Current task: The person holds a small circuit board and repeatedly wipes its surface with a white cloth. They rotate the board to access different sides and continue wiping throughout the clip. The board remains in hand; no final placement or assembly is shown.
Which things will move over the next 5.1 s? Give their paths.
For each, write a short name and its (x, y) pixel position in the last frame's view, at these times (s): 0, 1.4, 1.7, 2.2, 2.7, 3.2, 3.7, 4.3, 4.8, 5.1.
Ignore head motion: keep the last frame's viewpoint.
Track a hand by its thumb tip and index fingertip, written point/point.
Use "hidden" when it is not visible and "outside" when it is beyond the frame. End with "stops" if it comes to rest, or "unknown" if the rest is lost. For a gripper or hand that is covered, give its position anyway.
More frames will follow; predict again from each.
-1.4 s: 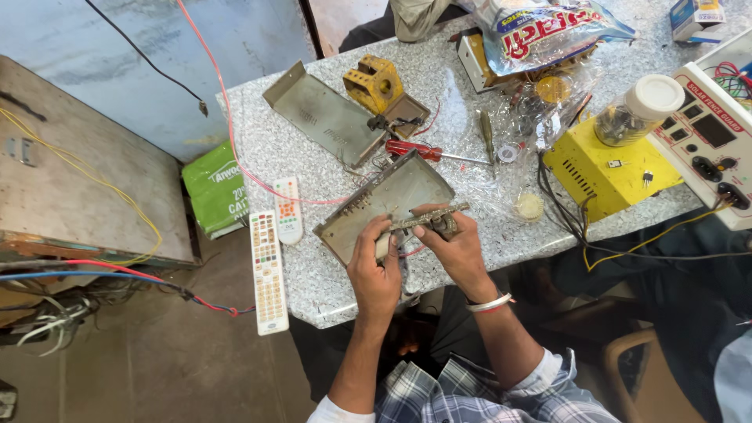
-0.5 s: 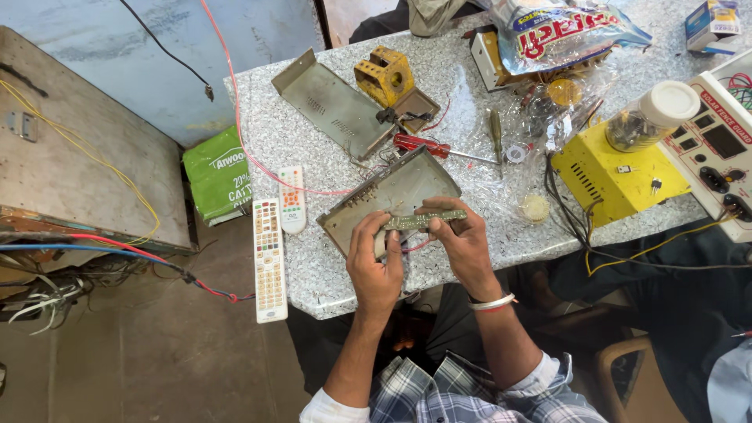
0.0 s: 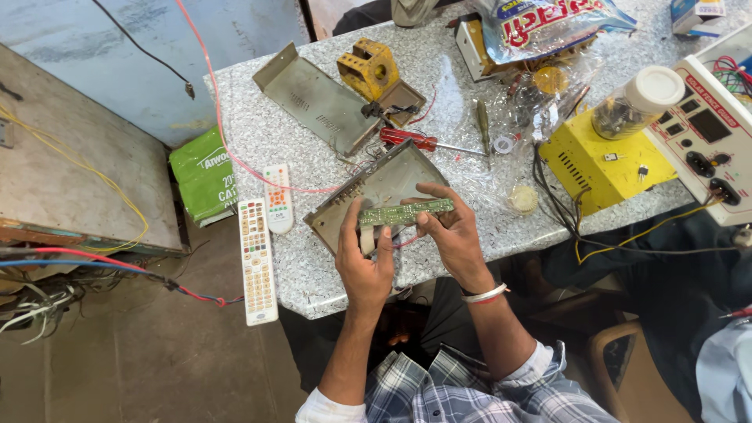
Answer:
left hand: (386, 229)/(358, 202) (385, 228)/(374, 211) (386, 228)/(376, 211) (387, 228)/(376, 211) (386, 227)/(377, 211) (371, 229)/(369, 212) stops
right hand: (418, 217)/(419, 188) (421, 212)/(454, 161) (422, 211)/(456, 160) (424, 207)/(460, 158) (426, 206)/(461, 158) (412, 216)/(411, 195) stops

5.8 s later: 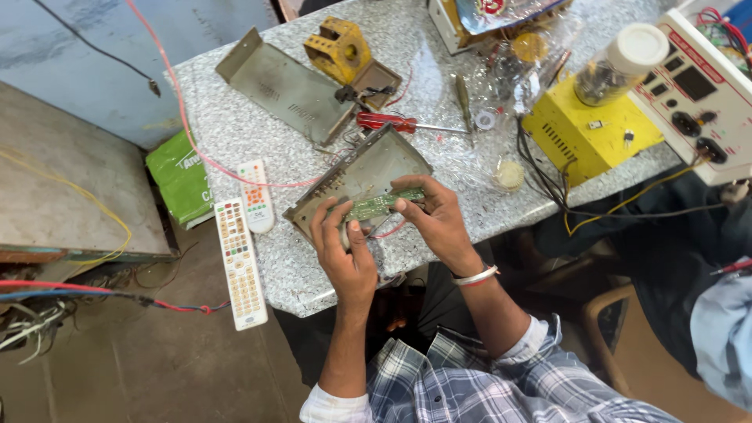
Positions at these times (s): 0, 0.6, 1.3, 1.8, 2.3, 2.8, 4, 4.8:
left hand: (353, 221)/(351, 202) (358, 218)/(354, 202) (367, 217)/(349, 198) (368, 218)/(350, 198) (369, 218)/(352, 199) (368, 219)/(348, 199) (367, 221)/(352, 200) (375, 221)/(361, 201)
right hand: (396, 203)/(395, 185) (399, 202)/(397, 184) (407, 201)/(403, 186) (410, 201)/(404, 186) (410, 201)/(404, 186) (407, 202)/(404, 185) (394, 208)/(396, 171) (403, 200)/(414, 155)

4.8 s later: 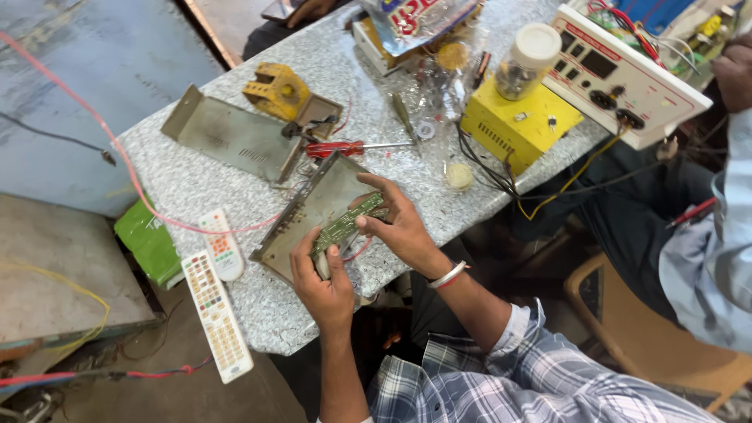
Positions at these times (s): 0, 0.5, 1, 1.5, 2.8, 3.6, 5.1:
right hand: (356, 222)/(359, 177) (361, 218)/(367, 171) (358, 219)/(361, 177) (357, 218)/(355, 188) (359, 215)/(356, 195) stops

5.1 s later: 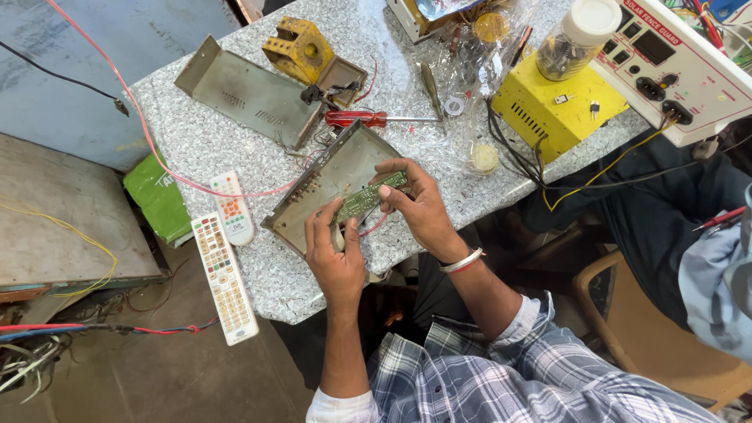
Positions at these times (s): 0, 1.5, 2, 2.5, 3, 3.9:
small green circuit board: (370, 196) (357, 214) (355, 213) (353, 213) (354, 214) (362, 211)
right hand: (381, 190)/(378, 169) (359, 218)/(360, 206) (357, 217)/(357, 205) (356, 218)/(356, 205) (354, 220)/(355, 205) (364, 219)/(366, 206)

